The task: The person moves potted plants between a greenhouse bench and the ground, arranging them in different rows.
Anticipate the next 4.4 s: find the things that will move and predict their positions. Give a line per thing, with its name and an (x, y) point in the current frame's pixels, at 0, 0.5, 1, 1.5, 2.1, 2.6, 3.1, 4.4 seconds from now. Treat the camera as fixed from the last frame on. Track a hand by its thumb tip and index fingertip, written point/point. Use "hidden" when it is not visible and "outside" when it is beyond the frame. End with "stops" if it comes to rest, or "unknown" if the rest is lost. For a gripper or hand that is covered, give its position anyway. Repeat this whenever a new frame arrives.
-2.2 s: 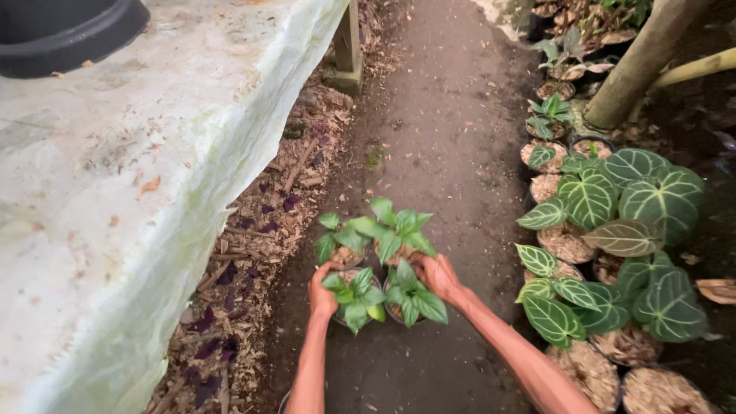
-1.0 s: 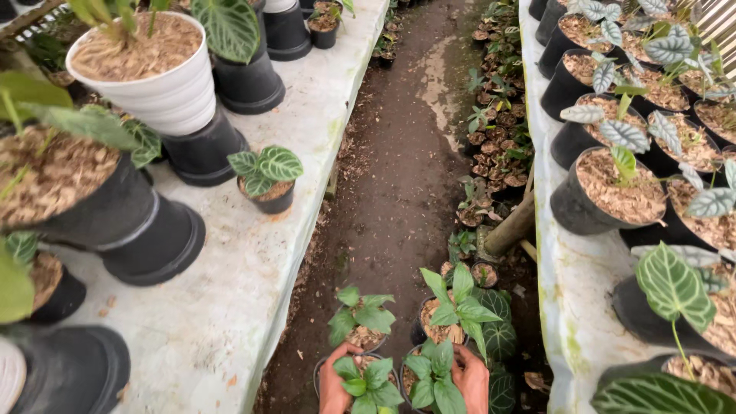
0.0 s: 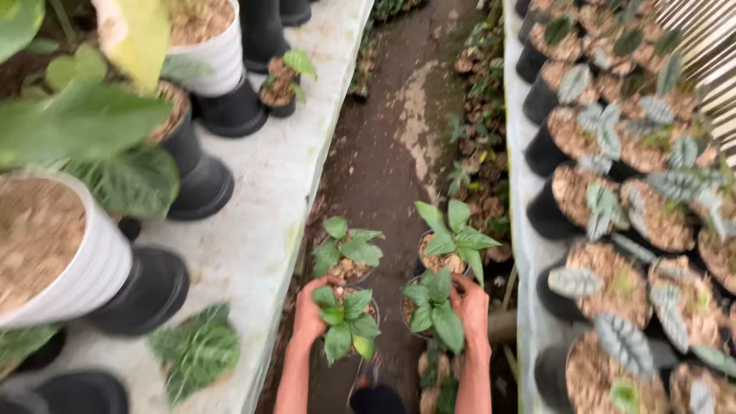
small potted plant with a yellowish leaf: (347, 319) (370, 178) (373, 74) (400, 11) outside outside outside outside
small potted plant with broad green leaves: (348, 253) (370, 131) (377, 32) outside outside outside outside outside
small potted plant with long pointed leaves: (447, 244) (452, 121) (460, 40) outside outside outside outside outside
small potted plant with dark green leaves: (431, 307) (436, 172) (436, 82) (455, 14) outside outside outside outside
left hand: (336, 294)/(337, 288) (362, 155)/(364, 155) (369, 57)/(370, 54) outside outside outside outside outside
right hand: (449, 288)/(450, 276) (453, 152)/(454, 145) (455, 69)/(458, 64) (472, 1)/outside outside outside outside outside

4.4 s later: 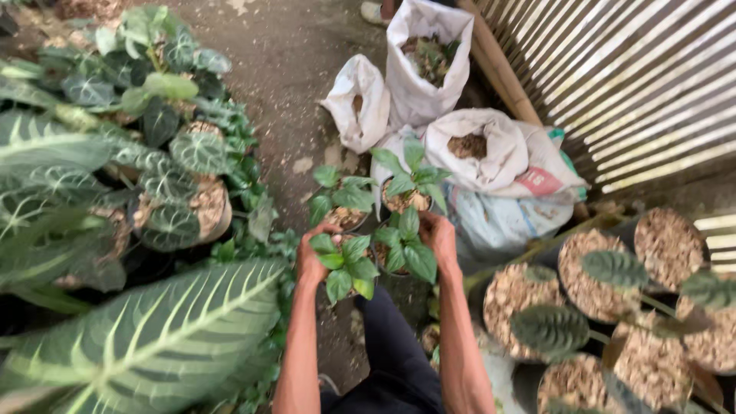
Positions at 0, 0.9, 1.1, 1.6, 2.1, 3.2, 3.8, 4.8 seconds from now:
small potted plant with a yellowish leaf: (346, 263) (312, 156) (282, 146) (246, 169) (295, 212) (301, 247) (299, 246) (307, 241)
small potted plant with broad green leaves: (343, 202) (300, 105) (258, 97) (181, 162) (256, 208) (257, 246) (256, 245) (261, 230)
small potted plant with long pointed leaves: (408, 185) outside outside (284, 3) (272, 125) (286, 185) stops
small potted plant with dark green leaves: (401, 246) outside outside outside (254, 110) (273, 183) (275, 188) (277, 182)
left hand: (340, 238)/(338, 231) (304, 135)/(301, 131) (271, 127)/(267, 119) (220, 164)/(213, 161) (275, 209)/(271, 208) (282, 248)/(279, 250) (281, 246)/(275, 248) (288, 241)/(281, 241)
right hand: (424, 224)/(419, 213) (385, 91)/(383, 84) (361, 71)/(357, 64) (315, 75)/(311, 69) (295, 159)/(292, 154) (287, 208)/(286, 203) (288, 216)/(290, 208) (296, 195)/(297, 189)

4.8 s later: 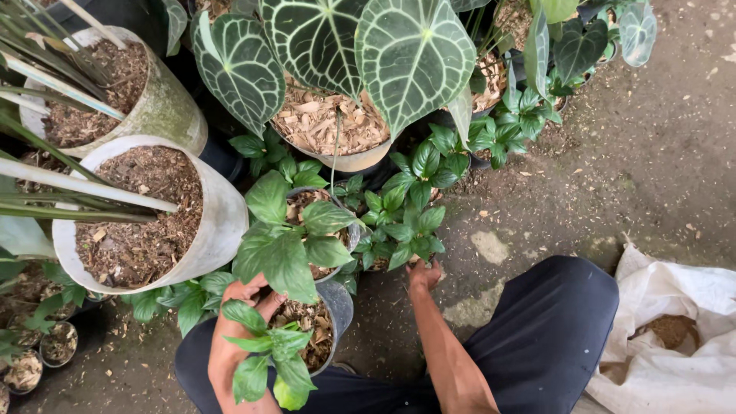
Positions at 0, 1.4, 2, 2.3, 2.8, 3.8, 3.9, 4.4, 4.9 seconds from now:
small potted plant with a yellowish leaf: (294, 338) (453, 250) (398, 228) (400, 228) (425, 239) (529, 186) (518, 182) (492, 178) (506, 154)
small potted plant with broad green leaves: (305, 233) (472, 197) (453, 221) (446, 216) (452, 214) (456, 205) stops
small potted plant with long pointed leaves: (415, 238) (373, 241) hidden hidden hidden hidden hidden hidden hidden
left hand: (285, 296)/(284, 281) (431, 226)/(436, 215) (357, 220)/(357, 214) (365, 221)/(361, 212) (395, 232)/(392, 220) (385, 169)/(387, 160) (378, 176)/(380, 168) (391, 183)/(388, 174) (439, 175)/(433, 161)
right hand: (419, 256)/(431, 254) (485, 215)/(482, 209) (460, 237)/(467, 232) (449, 234)/(461, 228) (452, 231)/(462, 226) (513, 207)/(520, 202) (503, 207)/(511, 205) (482, 202)/(494, 202) (500, 197)/(515, 202)

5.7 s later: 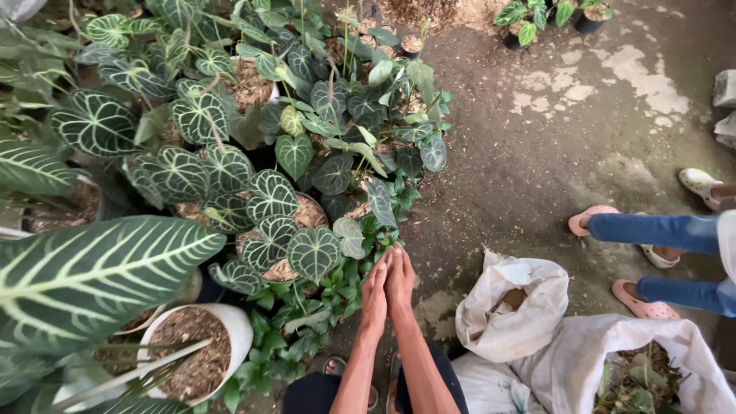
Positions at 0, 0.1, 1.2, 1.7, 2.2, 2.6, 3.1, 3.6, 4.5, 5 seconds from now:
left hand: (380, 264)/(387, 252) (374, 265)/(380, 251) (172, 406)/(155, 391) outside outside outside outside outside outside unknown
right hand: (397, 252)/(394, 244) (388, 252)/(387, 242) (193, 292)/(196, 298) outside outside outside outside outside outside unknown

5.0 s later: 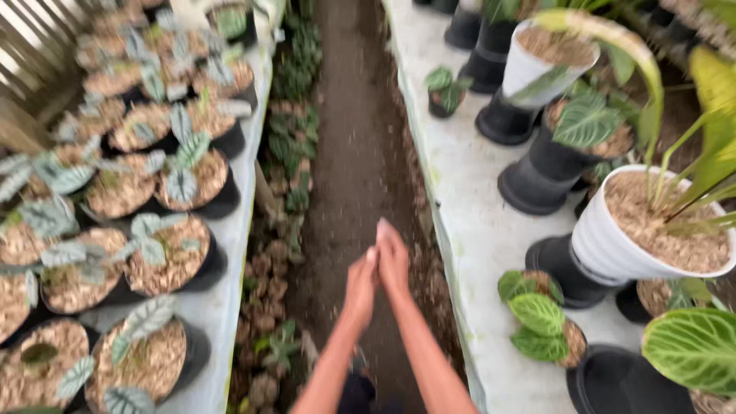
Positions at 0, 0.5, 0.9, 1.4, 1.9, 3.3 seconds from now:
left hand: (369, 249)/(386, 249) (349, 147)/(358, 146) (364, 80)/(368, 82) (353, 37)/(355, 36) (350, 15)/(351, 15) outside
right hand: (380, 232)/(379, 220) (389, 135)/(385, 132) (398, 66)/(394, 66) (372, 25)/(369, 27) outside outside/(335, 1)

